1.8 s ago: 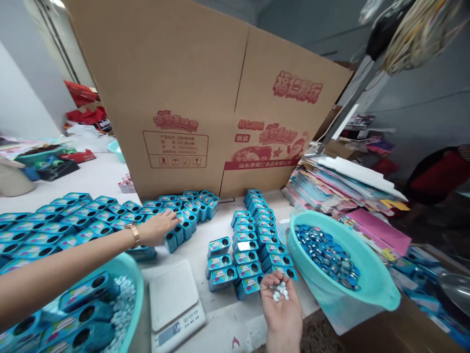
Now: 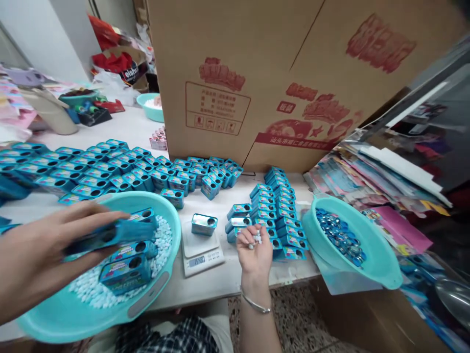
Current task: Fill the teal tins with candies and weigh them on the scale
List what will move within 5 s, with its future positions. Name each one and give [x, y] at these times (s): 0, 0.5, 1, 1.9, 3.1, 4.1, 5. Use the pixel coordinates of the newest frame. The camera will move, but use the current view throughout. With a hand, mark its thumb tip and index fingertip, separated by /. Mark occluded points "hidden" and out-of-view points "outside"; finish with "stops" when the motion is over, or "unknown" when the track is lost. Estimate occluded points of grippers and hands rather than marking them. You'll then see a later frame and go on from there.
teal candy tin: [204, 225] [204, 225] [204, 225] [225, 209] [202, 224] stops
handful of pale candies: [255, 238] [235, 218] [233, 219] [232, 214] [252, 224] [227, 216] [226, 215]
right hand: [262, 225]/[260, 229] [242, 205]/[239, 209] [244, 207]/[240, 211] [243, 205]/[239, 207] [258, 212]/[257, 215] [237, 204]/[233, 205] [236, 204]/[230, 207]

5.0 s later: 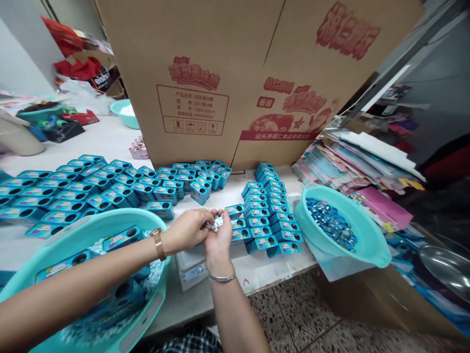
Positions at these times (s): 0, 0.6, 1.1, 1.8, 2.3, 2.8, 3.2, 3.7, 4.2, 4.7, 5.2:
teal candy tin: [193, 237] [193, 237] [193, 237] [193, 237] [196, 236] [226, 194] hidden hidden hidden hidden hidden
teal candy tin: hidden hidden hidden hidden hidden hidden hidden [201, 195] [197, 223] [193, 244] [195, 236]
teal candy tin: hidden hidden hidden hidden hidden hidden hidden [204, 186] [198, 205] [187, 231] [185, 203]
handful of pale candies: [217, 223] [220, 223] [219, 224] [227, 223] [262, 232] [277, 238] [288, 243] [281, 244] [274, 244] [270, 248] [237, 230]
left hand: [207, 227]/[214, 228] [199, 230]/[207, 227] [207, 224]/[207, 227] [202, 219]/[204, 221] [195, 246]/[202, 222] [223, 198]/[226, 189] [219, 189]/[223, 178] [200, 197]/[202, 192] [198, 220]/[194, 212] [191, 241]/[185, 225] [189, 205]/[186, 197]
right hand: [226, 209]/[220, 214] [230, 209]/[224, 212] [226, 208]/[223, 213] [235, 210]/[232, 213] [272, 220]/[270, 222] unknown

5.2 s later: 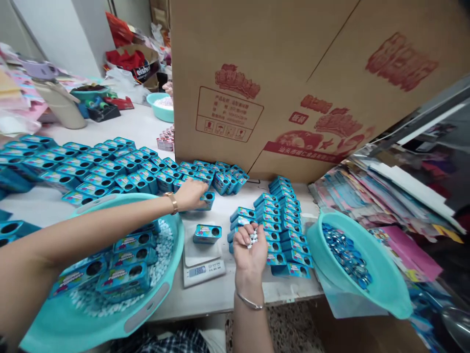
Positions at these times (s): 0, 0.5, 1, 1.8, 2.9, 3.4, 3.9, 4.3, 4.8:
teal candy tin: [207, 234] [207, 234] [216, 229] [206, 234] stops
handful of pale candies: [252, 238] [238, 227] [227, 224] [245, 224] [228, 229] [241, 230] [249, 234] [257, 236] [252, 236]
left hand: [206, 202]/[205, 194] [211, 221]/[217, 200] [216, 237]/[221, 227] [202, 241]/[207, 214] [210, 232]/[214, 223] [212, 232]/[215, 222] [221, 223]/[221, 216] [204, 221]/[214, 218] [208, 226]/[225, 226]
right hand: [260, 224]/[256, 228] [248, 214]/[243, 217] [239, 211]/[231, 213] [254, 217]/[249, 220] [240, 218]/[233, 220] [253, 221]/[247, 225] [259, 224]/[255, 228] [266, 228]/[262, 231] [262, 227]/[259, 228]

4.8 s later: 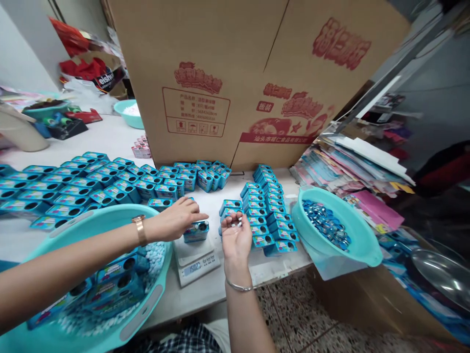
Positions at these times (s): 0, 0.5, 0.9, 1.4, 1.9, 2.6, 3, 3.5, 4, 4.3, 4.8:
teal candy tin: [196, 231] [196, 231] [196, 231] [196, 231] [196, 231] [196, 229] [198, 228] [200, 230] [226, 188] [216, 179] hidden
handful of pale candies: [236, 224] [226, 223] [217, 222] hidden hidden hidden hidden hidden hidden hidden hidden
left hand: [192, 224]/[209, 220] [204, 227]/[206, 229] [208, 223]/[212, 220] [202, 227]/[210, 227] [186, 210]/[189, 210] [196, 242]/[202, 220] [196, 242]/[199, 225] [197, 236]/[200, 227] [232, 189]/[231, 185] [216, 189]/[216, 182] [182, 206]/[183, 198]
right hand: [243, 214]/[241, 216] [234, 213]/[233, 211] [224, 212]/[222, 209] [218, 211]/[216, 209] [254, 212]/[251, 210] [227, 214]/[224, 211] [202, 220]/[202, 213] [234, 215]/[233, 207] [289, 240]/[284, 233] [287, 237]/[280, 231] [149, 279]/[140, 276]

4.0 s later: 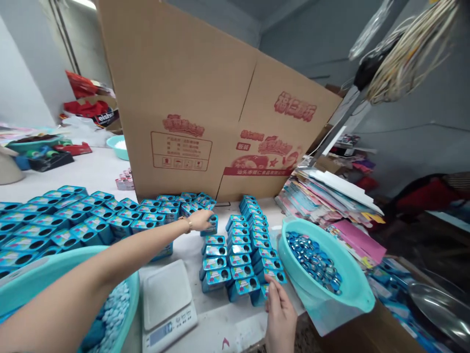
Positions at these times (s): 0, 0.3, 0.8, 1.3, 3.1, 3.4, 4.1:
teal candy tin: [209, 224] [198, 214] hidden hidden hidden hidden hidden
teal candy tin: [163, 250] [163, 250] [158, 242] [161, 252] [162, 286] [162, 286] [164, 279]
handful of pale candies: hidden hidden hidden hidden [93, 318] [104, 326] [186, 265]
left hand: [215, 225]/[214, 220] [197, 225]/[199, 218] [158, 247]/[160, 237] [154, 254]/[158, 244] unknown
right hand: [272, 287]/[268, 277] [269, 282]/[264, 275] outside outside/[104, 324] [101, 297]/[94, 303] [113, 297]/[105, 305] [197, 247]/[191, 252]

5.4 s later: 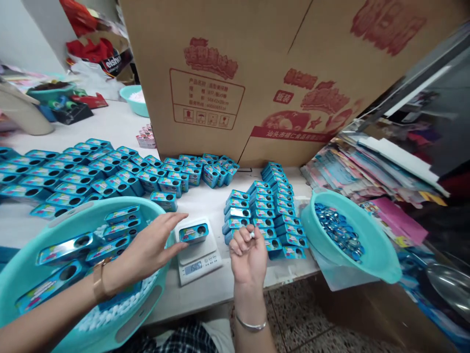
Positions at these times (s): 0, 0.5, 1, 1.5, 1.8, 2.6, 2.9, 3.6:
teal candy tin: [193, 233] [196, 229] [195, 234] [193, 235] [193, 235] [199, 233] [193, 234] [245, 180]
handful of pale candies: [250, 235] [209, 227] hidden hidden hidden hidden hidden hidden
left hand: [186, 243]/[188, 216] [202, 237]/[206, 223] [200, 240]/[202, 222] [170, 237]/[172, 215] [178, 233]/[183, 224] [197, 226]/[197, 231] [193, 226]/[195, 215] [246, 182]/[247, 177]
right hand: [255, 227]/[252, 231] [227, 213]/[223, 218] [236, 212]/[233, 217] [270, 224]/[271, 228] [268, 225]/[267, 228] [234, 213]/[230, 218] [237, 213]/[233, 218] [326, 260]/[325, 264]

